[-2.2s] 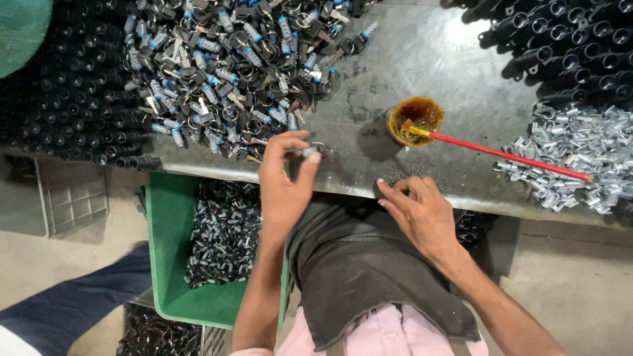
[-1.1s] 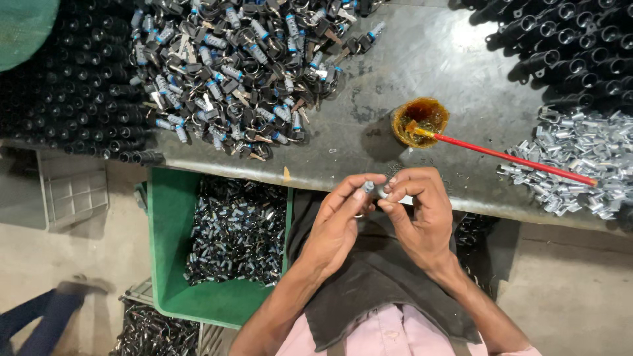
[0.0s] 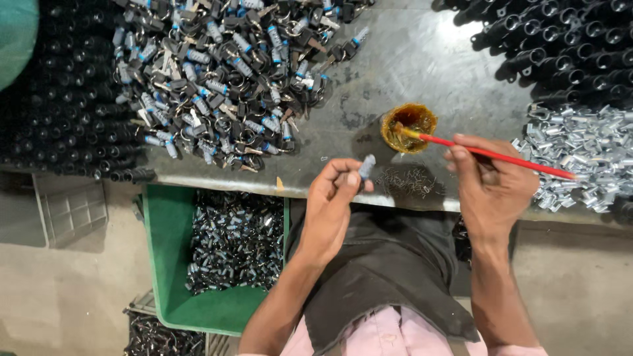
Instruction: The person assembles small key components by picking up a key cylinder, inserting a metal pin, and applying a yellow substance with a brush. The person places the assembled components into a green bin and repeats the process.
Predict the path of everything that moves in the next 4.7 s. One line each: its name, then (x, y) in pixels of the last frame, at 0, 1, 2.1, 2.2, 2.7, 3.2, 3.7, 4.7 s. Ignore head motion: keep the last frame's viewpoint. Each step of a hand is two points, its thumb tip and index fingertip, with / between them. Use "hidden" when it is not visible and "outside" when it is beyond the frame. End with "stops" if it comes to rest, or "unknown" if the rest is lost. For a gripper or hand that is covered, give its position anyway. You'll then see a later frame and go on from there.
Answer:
red-handled brush: (485, 152) (481, 166) stops
pile of key cylinders with keys: (228, 79) (228, 79) (186, 26) (191, 27) (197, 48) (205, 64) (202, 53) (272, 69)
grey and blue key cylinder: (366, 168) (271, 220) hidden hidden hidden hidden hidden hidden
left hand: (355, 177)/(361, 169) (253, 223)/(252, 211) (236, 128)/(166, 111) (235, 130)/(173, 110) (234, 132)/(181, 115) (250, 136)/(177, 113) (265, 127)/(198, 106) (295, 25)/outside
right hand: (458, 148)/(461, 141) (442, 256)/(416, 234) (345, 1)/outside (347, 25)/outside (319, 113)/(298, 73) outside (235, 5)/outside (598, 239)/(561, 186)

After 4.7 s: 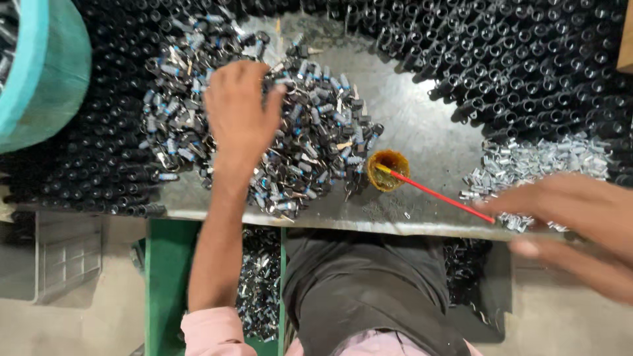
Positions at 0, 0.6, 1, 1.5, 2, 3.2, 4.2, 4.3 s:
pile of key cylinders with keys: (265, 124) (241, 134) (235, 132) (238, 131) (248, 130) (243, 137) (230, 141) (227, 142)
left hand: (281, 91)/(264, 71) (184, 134)/(121, 120) (186, 125)/(138, 109) (156, 106)/(153, 108) (175, 78)/(156, 61) (178, 109)/(171, 103) (207, 141)/(201, 123) (197, 137)/(193, 122)
right hand: (523, 242)/(492, 204) (174, 113)/(135, 37) (189, 101)/(162, 57) (227, 71)/(207, 41) (176, 52)/(166, 33) (194, 109)/(184, 74) (258, 126)/(234, 105) (257, 132)/(235, 108)

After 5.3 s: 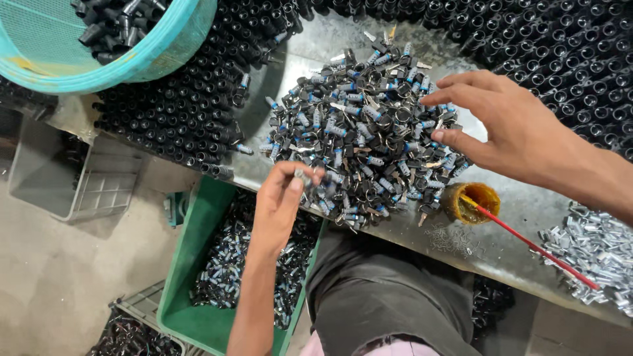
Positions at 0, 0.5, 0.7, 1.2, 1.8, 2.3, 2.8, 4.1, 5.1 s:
pile of key cylinders with keys: (364, 136) (364, 136) (357, 132) (376, 139) (368, 142) (374, 145) (410, 136) stops
grey and blue key cylinder: hidden hidden hidden hidden hidden hidden hidden (405, 221) (418, 230)
left hand: (302, 178)/(311, 172) (287, 228)/(292, 221) (255, 184)/(253, 178) (267, 131)/(262, 113) (278, 133)/(256, 112) (284, 128)/(277, 113) (406, 189)/(354, 146) (400, 215)/(408, 221) (431, 233)/(430, 218)
right hand: (438, 137)/(427, 103) (438, 142)/(424, 112) (383, 128)/(372, 106) (267, 97)/(252, 86) (292, 69)/(278, 54) (318, 100)/(312, 89) (280, 184)/(283, 153) (430, 257)/(434, 249) (455, 267)/(451, 267)

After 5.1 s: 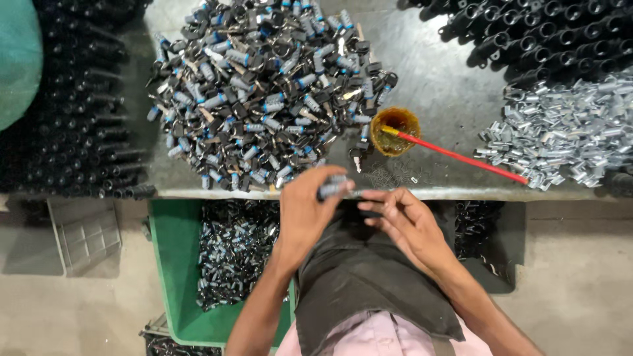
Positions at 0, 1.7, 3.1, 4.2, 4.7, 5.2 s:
red-handled brush: (454, 155) (454, 155) (454, 155) (461, 150) (470, 93) (500, 145)
grey and blue key cylinder: (333, 187) (351, 193) (365, 216) (362, 151) (361, 157) (360, 151)
left hand: (349, 185)/(342, 169) (348, 199)/(354, 182) (356, 223)/(366, 211) (350, 162)/(356, 154) (351, 166)/(357, 160) (347, 162)/(355, 155)
right hand: (388, 211)/(387, 210) outside/(592, 328) (375, 225)/(383, 218) (463, 149)/(467, 140) (458, 89)/(461, 88) (512, 139)/(503, 140)

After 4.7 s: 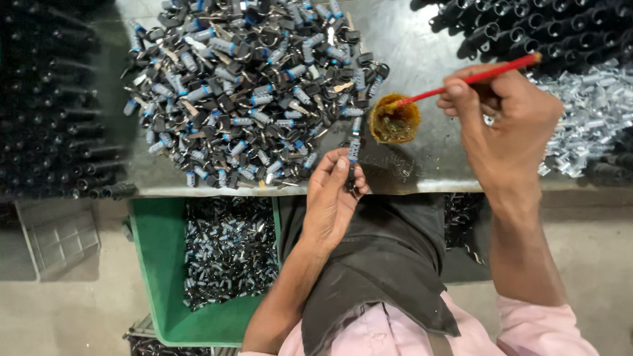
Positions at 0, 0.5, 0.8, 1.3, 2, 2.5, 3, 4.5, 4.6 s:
red-handled brush: (463, 82) (488, 136) (500, 142) (471, 138) stops
grey and blue key cylinder: hidden hidden hidden hidden (290, 194) (345, 199) (356, 206) hidden hidden
left hand: (343, 161)/(350, 154) (339, 157)/(347, 150) (345, 160)/(352, 153) (302, 180)/(296, 179) (285, 198)/(311, 189) (340, 208)/(346, 194) (349, 212)/(358, 200) (277, 245)/(279, 237) (285, 216)/(279, 209)
right hand: (453, 78)/(456, 77) (507, 128)/(497, 129) (507, 137)/(503, 133) (386, 203)/(381, 186) (361, 200)/(348, 179) (359, 211)/(364, 205) (369, 214)/(375, 208) (381, 202)/(377, 179) (367, 198)/(362, 174)

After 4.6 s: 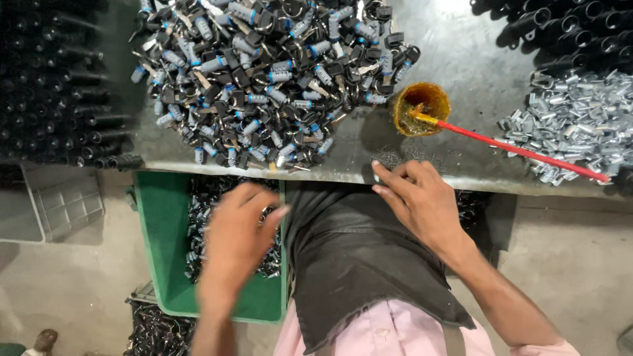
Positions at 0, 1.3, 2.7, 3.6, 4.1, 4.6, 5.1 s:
grey and blue key cylinder: (325, 146) (371, 205) hidden hidden hidden hidden hidden
grey and blue key cylinder: (287, 150) (287, 150) (287, 161) (332, 189) (333, 182) (351, 190) (359, 197)
left hand: (291, 209)/(285, 201) (358, 204)/(372, 194) (286, 177)/(275, 163) (344, 192)/(353, 186) (334, 186)/(342, 170) (345, 196)/(353, 183) (351, 201)/(366, 190)
right hand: (378, 195)/(375, 170) (378, 214)/(395, 189) (373, 193)/(371, 170) (367, 198)/(365, 171) (365, 193)/(357, 175) (357, 201)/(363, 196) (363, 205)/(383, 192)

